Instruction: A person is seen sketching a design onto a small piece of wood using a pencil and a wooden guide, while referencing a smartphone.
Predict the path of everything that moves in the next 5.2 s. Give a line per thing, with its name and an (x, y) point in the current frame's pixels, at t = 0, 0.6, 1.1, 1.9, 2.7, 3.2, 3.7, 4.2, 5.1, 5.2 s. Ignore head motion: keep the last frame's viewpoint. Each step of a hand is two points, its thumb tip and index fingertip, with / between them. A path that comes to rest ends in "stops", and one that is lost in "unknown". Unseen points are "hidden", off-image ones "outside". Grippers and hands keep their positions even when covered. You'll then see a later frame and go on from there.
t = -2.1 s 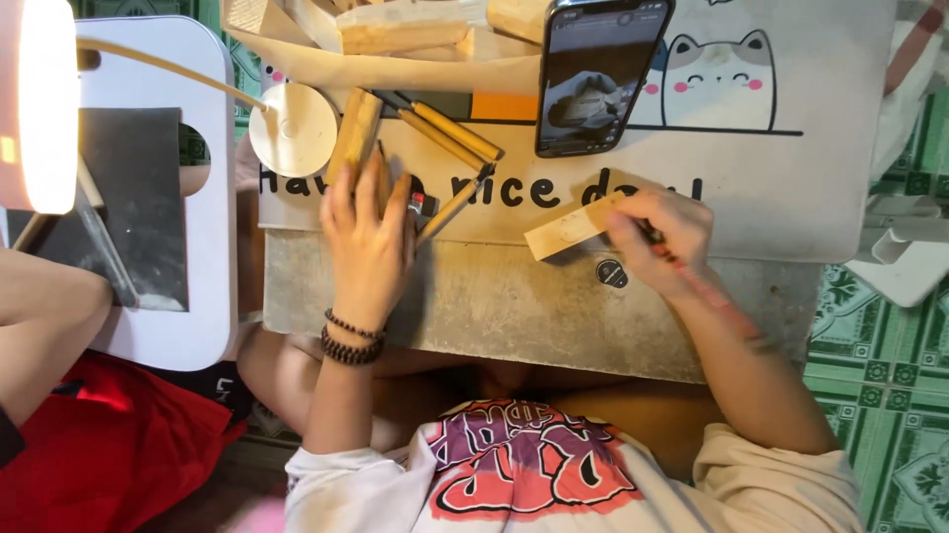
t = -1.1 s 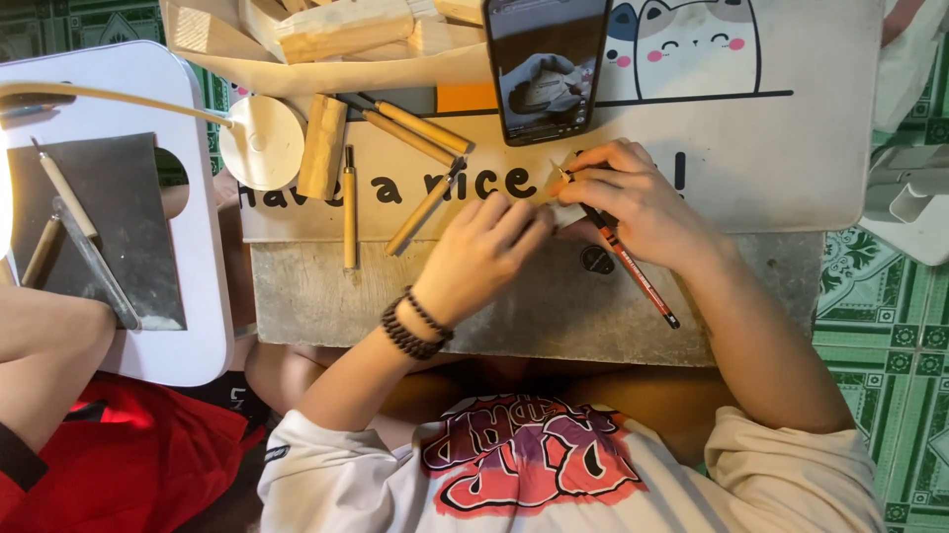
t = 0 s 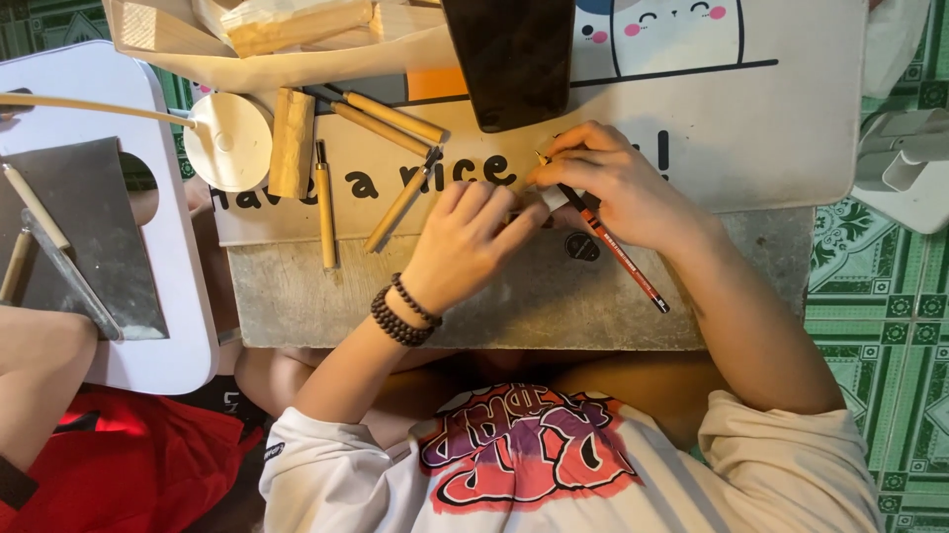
red and black pencil: (605, 237) (603, 240) (631, 257) (675, 223) (668, 224) (672, 226) (685, 225) (669, 233) stops
small wooden block with pencil sketch: (549, 192) (548, 198) (527, 190) (533, 200) stops
left hand: (526, 210)/(534, 210) (532, 210)/(537, 205) (512, 258)/(488, 192) (511, 250)/(506, 189) (509, 248)/(509, 191) (510, 252)/(510, 190) (509, 250)/(510, 190) (510, 243)/(509, 188) (512, 247)/(510, 188) (512, 252)/(511, 189)
right hand: (553, 217)/(551, 187) (572, 186)/(556, 186) (533, 225)/(532, 194) (543, 184)/(587, 214) (534, 180)/(579, 211) (537, 184)/(584, 216) (551, 192)/(592, 221) (536, 187)/(581, 220) (536, 191)/(583, 224) (533, 196)/(580, 226)

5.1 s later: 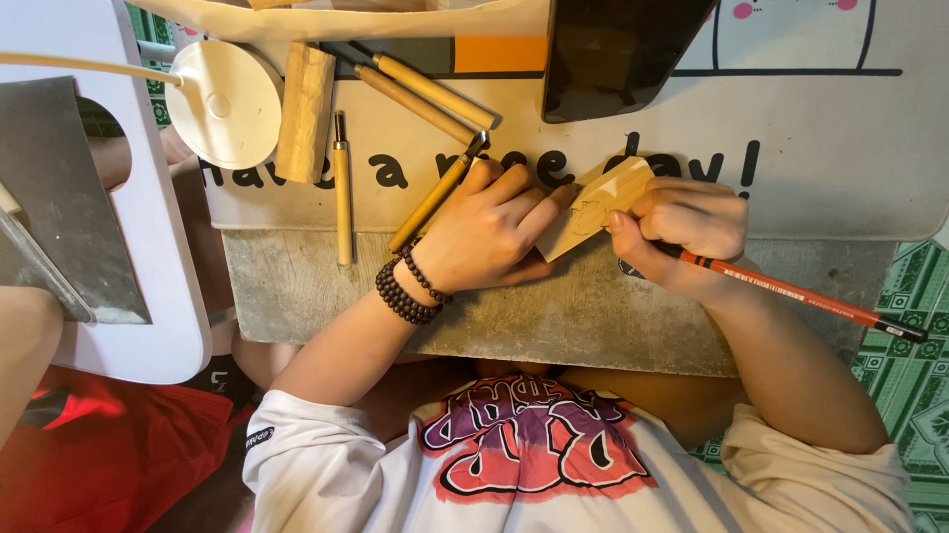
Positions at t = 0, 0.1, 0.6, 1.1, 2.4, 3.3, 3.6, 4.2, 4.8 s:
red and black pencil: (768, 284) (767, 286) (758, 293) (766, 289) (755, 271) (752, 272) stops
right hand: (608, 208)/(657, 250) (604, 213)/(653, 253) (596, 218)/(643, 259) (606, 212)/(649, 254) (585, 215)/(637, 248) stops

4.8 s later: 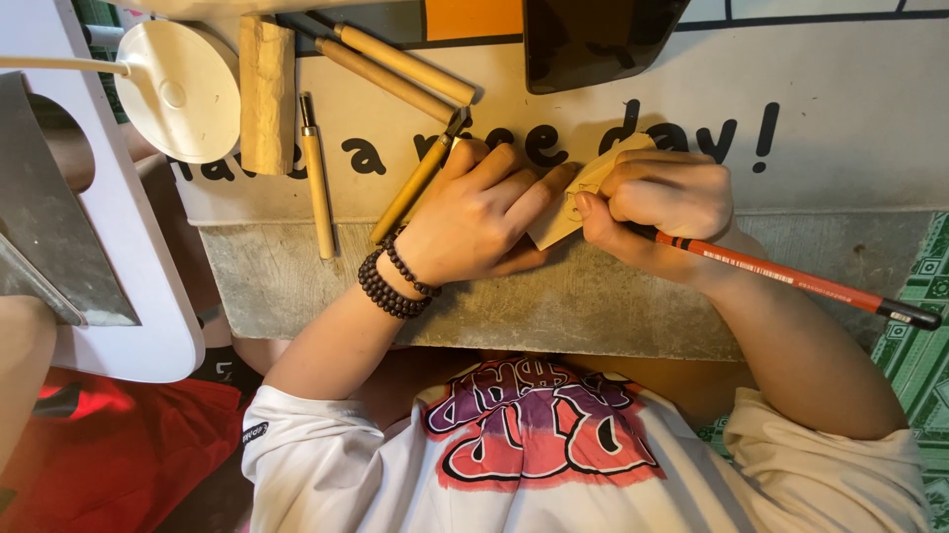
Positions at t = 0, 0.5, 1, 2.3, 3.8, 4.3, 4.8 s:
red and black pencil: (764, 268) (762, 262) (733, 108) (869, 257) (668, 211) (741, 269) (778, 252)
right hand: (572, 192)/(633, 230) (582, 201)/(632, 231) (613, 51)/outside (787, 160)/(736, 131) (579, 195)/(627, 119) (631, 204)/(625, 187) (596, 175)/(644, 213)

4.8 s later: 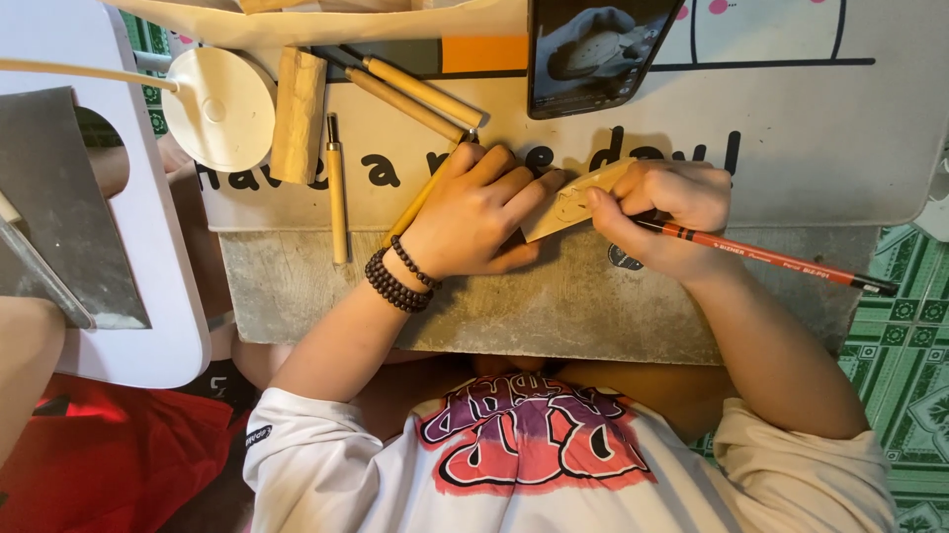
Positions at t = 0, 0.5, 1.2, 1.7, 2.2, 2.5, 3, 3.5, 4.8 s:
red and black pencil: (744, 249) (662, 235) (695, 267) (715, 271) (722, 250) (720, 251) (723, 243) (726, 243) (746, 253)
right hand: (588, 186)/(630, 219) (604, 195)/(617, 164) (658, 233)/(614, 163) (612, 205)/(618, 189) (558, 188)/(611, 228) (556, 187)/(611, 229) (554, 185)/(610, 223) (560, 182)/(612, 221) (584, 177)/(635, 226)

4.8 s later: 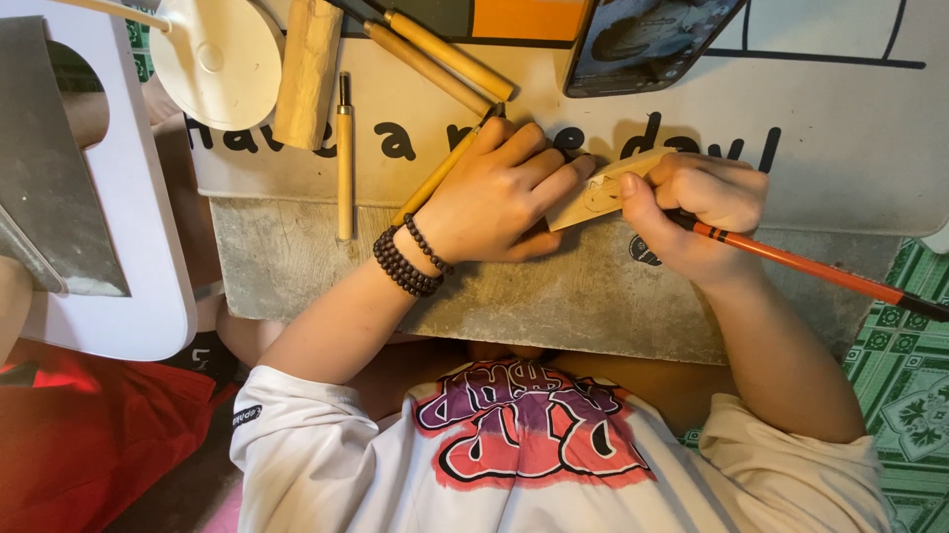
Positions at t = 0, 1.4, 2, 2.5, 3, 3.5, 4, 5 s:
red and black pencil: (789, 259) (801, 243) (714, 256) (686, 256) (687, 256) (689, 254) (685, 250) (685, 242)
small wooden block with pencil sketch: (605, 190) (600, 195) (606, 192) (602, 191) (605, 189) (618, 185) (618, 180) (622, 161)
small black eraser in printed sleeve: hidden hidden (493, 161) (493, 161) (555, 171) (579, 207) (595, 199) (605, 176)
left hand: (559, 236)/(581, 169) (529, 162)/(543, 119) (426, 135)/(440, 112) (441, 139)/(439, 136) (543, 193)/(541, 150) (584, 224)/(562, 203) (593, 201)/(597, 183) (603, 170)/(596, 165)
right hand: (619, 165)/(668, 221) (634, 168)/(671, 208) (626, 208)/(645, 175) (615, 201)/(621, 180) (611, 202)/(621, 178) (611, 198)/(622, 175) (610, 201)/(615, 172) (612, 205)/(631, 175)

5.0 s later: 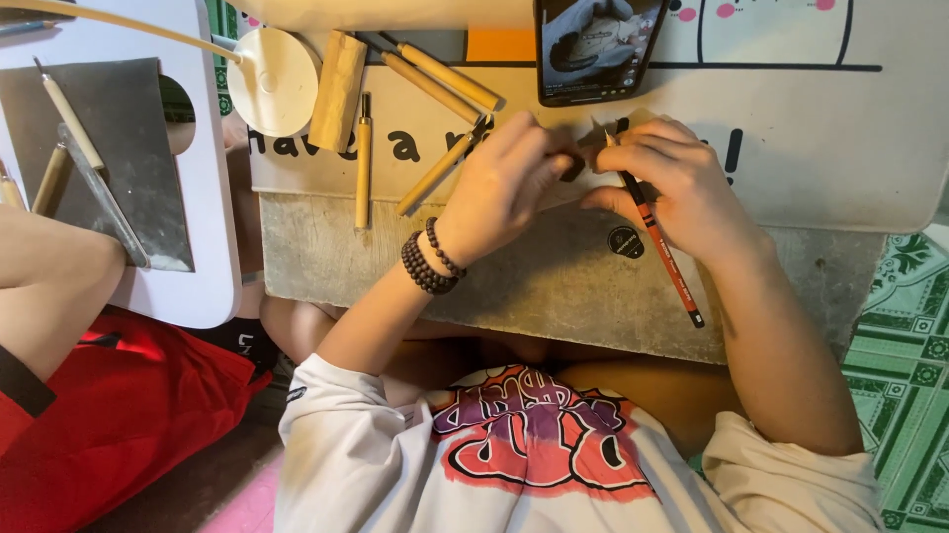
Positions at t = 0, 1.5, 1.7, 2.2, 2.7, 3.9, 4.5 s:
red and black pencil: (652, 230) (641, 235) (633, 231) (739, 221) (709, 200) (693, 193) (696, 195)
small wooden block with pencil sketch: (592, 158) (561, 182) (563, 184) (567, 176) (558, 170) stops
left hand: (563, 159)/(560, 158) (545, 149)/(544, 158) (553, 156)/(551, 165) (519, 130)/(509, 149) (529, 148)/(514, 161) (533, 153)/(516, 170) (534, 151)/(516, 169)
right hand: (586, 198)/(600, 170) (579, 191)/(579, 169) (579, 187)/(580, 165) (640, 177)/(618, 150) (548, 178)/(589, 196) (541, 162)/(592, 198) (541, 163)/(593, 196)

